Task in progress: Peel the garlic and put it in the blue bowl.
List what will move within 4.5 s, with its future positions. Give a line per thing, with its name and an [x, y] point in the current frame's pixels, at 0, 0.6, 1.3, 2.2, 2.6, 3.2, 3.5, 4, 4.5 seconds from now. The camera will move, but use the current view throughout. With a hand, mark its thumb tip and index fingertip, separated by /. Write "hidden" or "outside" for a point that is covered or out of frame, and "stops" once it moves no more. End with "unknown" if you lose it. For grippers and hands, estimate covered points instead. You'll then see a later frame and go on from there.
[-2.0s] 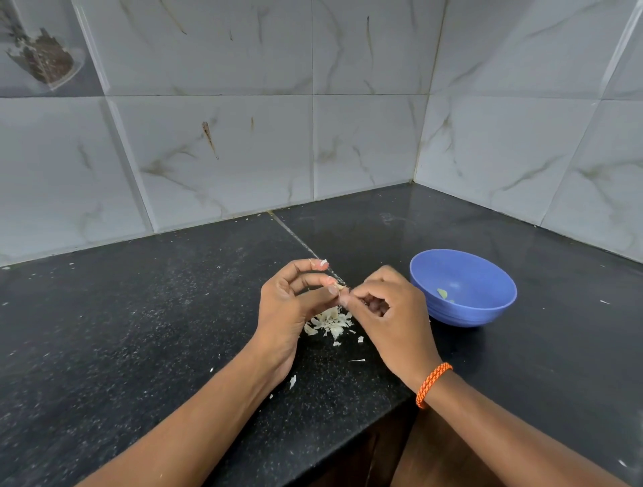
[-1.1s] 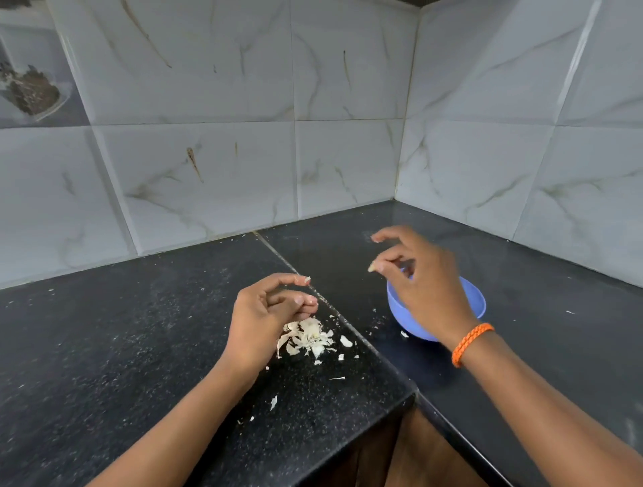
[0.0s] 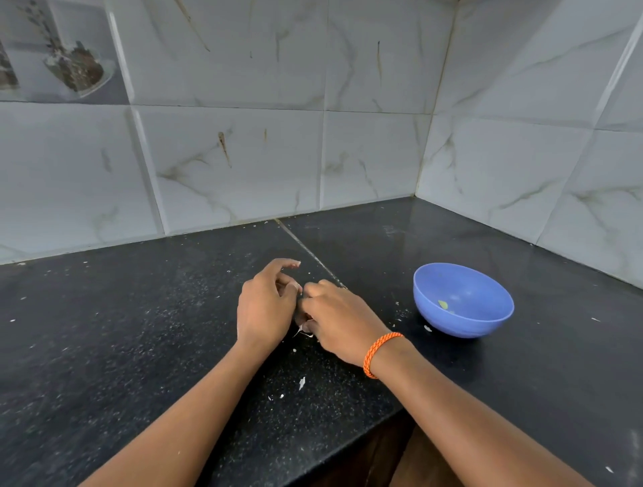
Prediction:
left hand: [289, 285]/[299, 262] [332, 292]/[337, 297] [342, 274]/[316, 306] [355, 306]/[360, 291] [353, 298]/[356, 298] [348, 293]/[358, 296] [348, 295]/[352, 299] [331, 294]/[349, 294] [328, 291]/[345, 270]
right hand: [305, 316]/[301, 314] [364, 303]/[366, 298] [362, 316]/[355, 324] [370, 297]/[361, 291] [368, 298]/[363, 293] [372, 296]/[363, 295] [365, 301]/[358, 291] [369, 300]/[366, 309] [381, 294]/[369, 298]

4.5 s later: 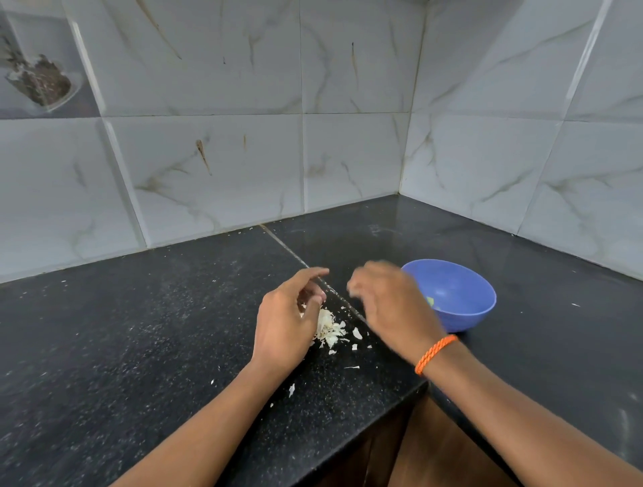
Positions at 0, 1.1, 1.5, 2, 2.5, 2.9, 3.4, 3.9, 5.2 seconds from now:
left hand: [314, 294]/[329, 272] [341, 298]/[342, 299] [341, 298]/[342, 304] [337, 295]/[336, 306] [333, 292]/[334, 304] [323, 301]/[338, 293] [334, 302]/[338, 303] [335, 301]/[332, 308] [335, 305]/[341, 297]
right hand: [367, 294]/[355, 299] [354, 300]/[348, 293] [350, 300]/[346, 296] [349, 301]/[344, 290] [350, 303]/[347, 290] [360, 299]/[349, 293] [350, 302]/[347, 298] [343, 308]/[340, 298] [355, 303]/[347, 297]

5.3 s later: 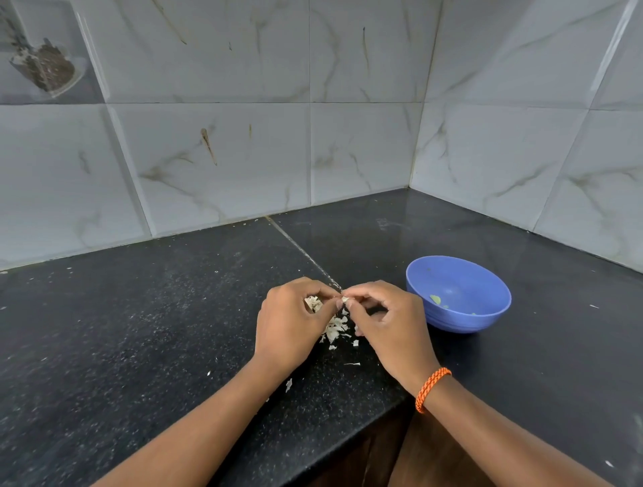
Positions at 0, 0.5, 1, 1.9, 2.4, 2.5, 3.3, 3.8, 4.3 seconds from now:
pale garlic clove: [345, 299] hidden hidden [345, 292] [348, 288] [347, 289] [347, 295] [335, 286] [343, 291]
left hand: [340, 298]/[342, 299] [336, 304]/[317, 300] [341, 293]/[318, 310] [342, 296]/[338, 300] [342, 295]/[341, 299] [342, 293]/[342, 300] [343, 294]/[343, 300] [332, 288]/[332, 298] [340, 294]/[336, 300]
right hand: [351, 303]/[345, 297] [358, 287]/[351, 293] [353, 304]/[345, 310] [364, 292]/[354, 279] [354, 296]/[351, 292] [354, 295]/[353, 292] [353, 299]/[349, 296] [349, 298]/[342, 298] [352, 297]/[346, 286]

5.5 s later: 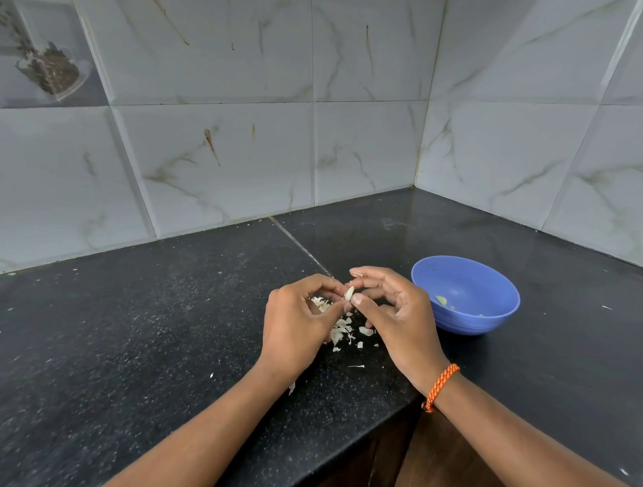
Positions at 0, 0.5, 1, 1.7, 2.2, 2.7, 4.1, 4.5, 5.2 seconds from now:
pale garlic clove: [350, 293] [352, 294] [354, 293] [349, 298] [346, 300] [344, 302] [355, 294] [356, 298] [352, 309]
left hand: [348, 300]/[345, 294] [348, 300]/[342, 296] [349, 297]/[352, 304] [339, 295]/[342, 304] [335, 302]/[340, 305] [341, 301]/[338, 310] [346, 298]/[343, 306] [336, 296]/[335, 303] [332, 297]/[340, 295]
right hand: [358, 297]/[356, 273] [358, 296]/[354, 276] [359, 294]/[354, 283] [358, 301]/[353, 294] [355, 303]/[351, 297] [350, 305]/[346, 299] [357, 299]/[355, 291] [353, 304]/[351, 299] [358, 307]/[348, 302]

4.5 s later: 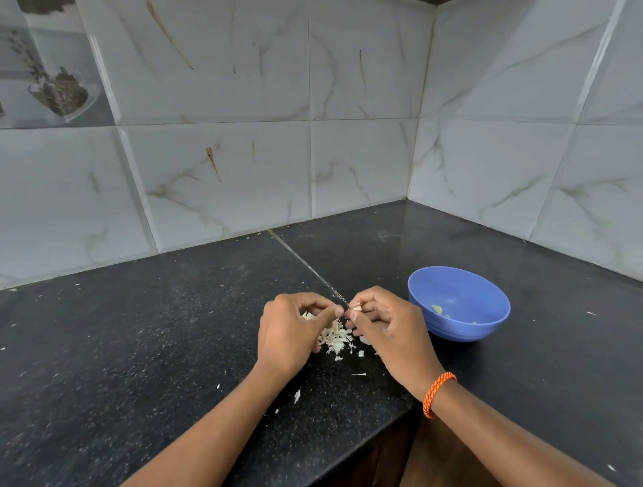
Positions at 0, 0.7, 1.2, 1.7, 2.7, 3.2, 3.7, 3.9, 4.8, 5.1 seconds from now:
left hand: [337, 306]/[336, 313] [333, 308]/[341, 305] [325, 304]/[330, 305] [336, 306]/[321, 311] [340, 308]/[350, 318] [345, 305]/[356, 302] [348, 312]/[351, 311] [344, 309]/[346, 305] [351, 315]/[355, 299] [349, 315]/[358, 302]
right hand: [354, 314]/[352, 309] [359, 316]/[349, 312] [366, 326]/[352, 333] [362, 303]/[354, 306] [357, 312]/[352, 304] [354, 308]/[353, 293] [359, 310]/[352, 306] [355, 312]/[353, 306] [358, 306]/[357, 306] [360, 310]/[358, 312]

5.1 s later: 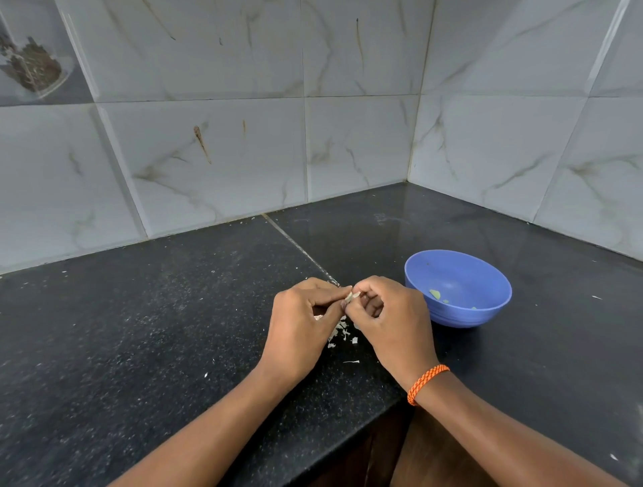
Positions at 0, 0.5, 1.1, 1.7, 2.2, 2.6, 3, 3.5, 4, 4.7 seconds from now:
left hand: [342, 301]/[352, 288] [338, 294]/[343, 271] [340, 300]/[342, 292] [340, 297]/[341, 291] [340, 297]/[339, 292] [343, 299]/[341, 295] [338, 289]/[340, 285] [346, 297]/[343, 294] [347, 297]/[350, 295] [347, 300]/[349, 298]
right hand: [353, 297]/[351, 298] [352, 296]/[345, 280] [346, 297]/[342, 298] [348, 295]/[350, 302] [345, 298]/[345, 299] [345, 303]/[348, 311] [354, 294]/[348, 297] [350, 294]/[348, 292] [351, 294]/[349, 294] [354, 295]/[349, 298]

